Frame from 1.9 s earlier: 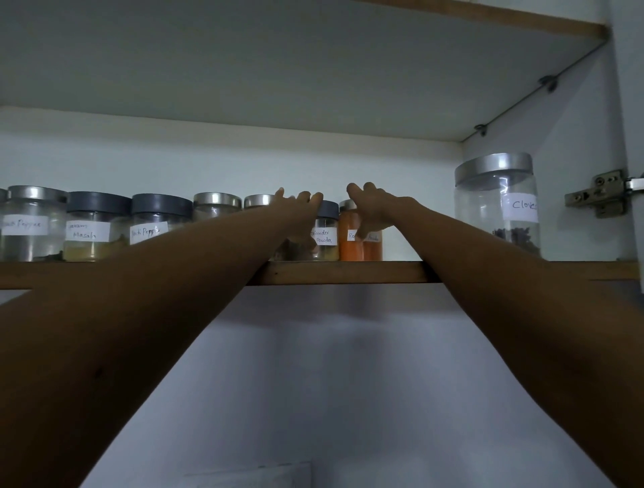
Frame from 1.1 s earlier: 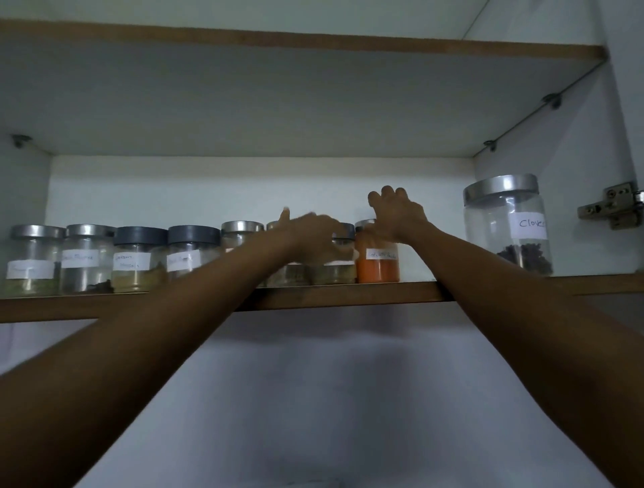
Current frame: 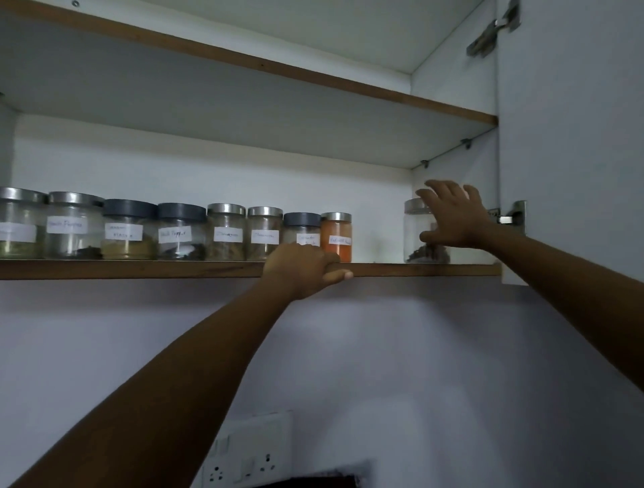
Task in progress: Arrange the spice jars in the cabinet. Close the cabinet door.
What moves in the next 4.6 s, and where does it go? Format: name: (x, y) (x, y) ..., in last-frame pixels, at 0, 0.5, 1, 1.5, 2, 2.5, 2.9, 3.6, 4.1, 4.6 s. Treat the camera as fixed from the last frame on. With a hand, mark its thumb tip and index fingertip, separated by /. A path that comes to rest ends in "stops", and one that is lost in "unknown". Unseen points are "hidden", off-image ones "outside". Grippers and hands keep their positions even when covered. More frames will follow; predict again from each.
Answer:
clear clove jar with silver lid: (424, 231) (428, 232) (430, 231) (411, 235) (378, 238) (368, 238) stops
left hand: (351, 269)/(340, 257) (354, 273)/(342, 256) (398, 267)/(362, 262) (382, 273)/(352, 266) (385, 271)/(353, 261) (383, 270)/(352, 262) (383, 270)/(353, 262) (382, 272)/(349, 263) (376, 317)/(363, 255) (628, 366)/(608, 353)
right hand: (419, 234)/(419, 191) (427, 247)/(423, 192) (428, 247)/(424, 195) (408, 252)/(408, 210) (379, 252)/(377, 217) (370, 251)/(366, 215) (369, 252)/(362, 211) (393, 238)/(387, 230) (500, 266)/(493, 270) outside

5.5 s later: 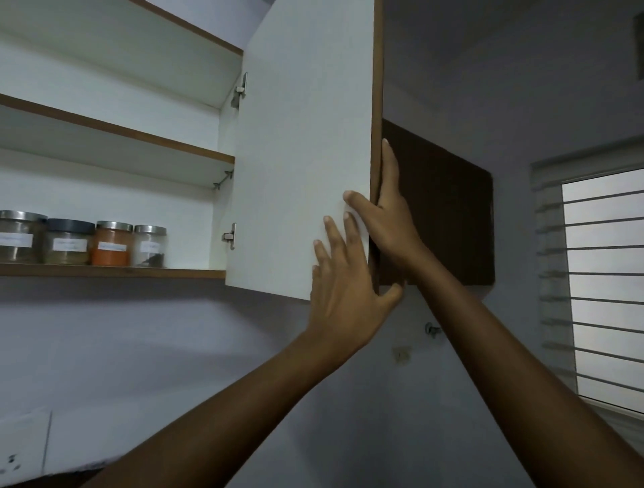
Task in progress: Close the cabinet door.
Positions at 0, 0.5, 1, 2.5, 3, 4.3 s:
wooden cabinet door with white scuff: (307, 141) (296, 132) (252, 109) (53, 129) (62, 148) outside
left hand: (403, 275)/(349, 209) (357, 274)/(321, 208) (259, 274)/(230, 211) outside outside outside
right hand: (348, 191)/(383, 140) (320, 179)/(353, 135) (219, 156)/(257, 103) outside outside outside/(10, 250)

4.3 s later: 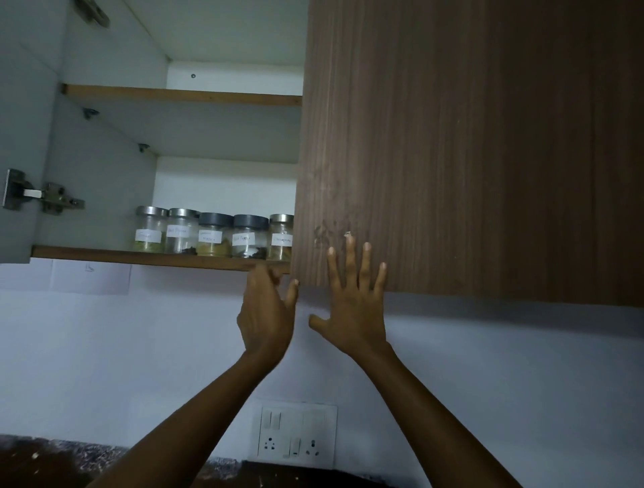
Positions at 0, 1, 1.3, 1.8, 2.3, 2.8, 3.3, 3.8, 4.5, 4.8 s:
plain wooden cabinet door: (24, 126) (24, 126) (24, 126) (24, 126) outside outside outside outside (81, 46) (104, 66)
left hand: (294, 278)/(282, 280) (110, 315)/(131, 303) outside unknown
right hand: (306, 319)/(338, 250) (218, 313)/(229, 274) outside outside unknown

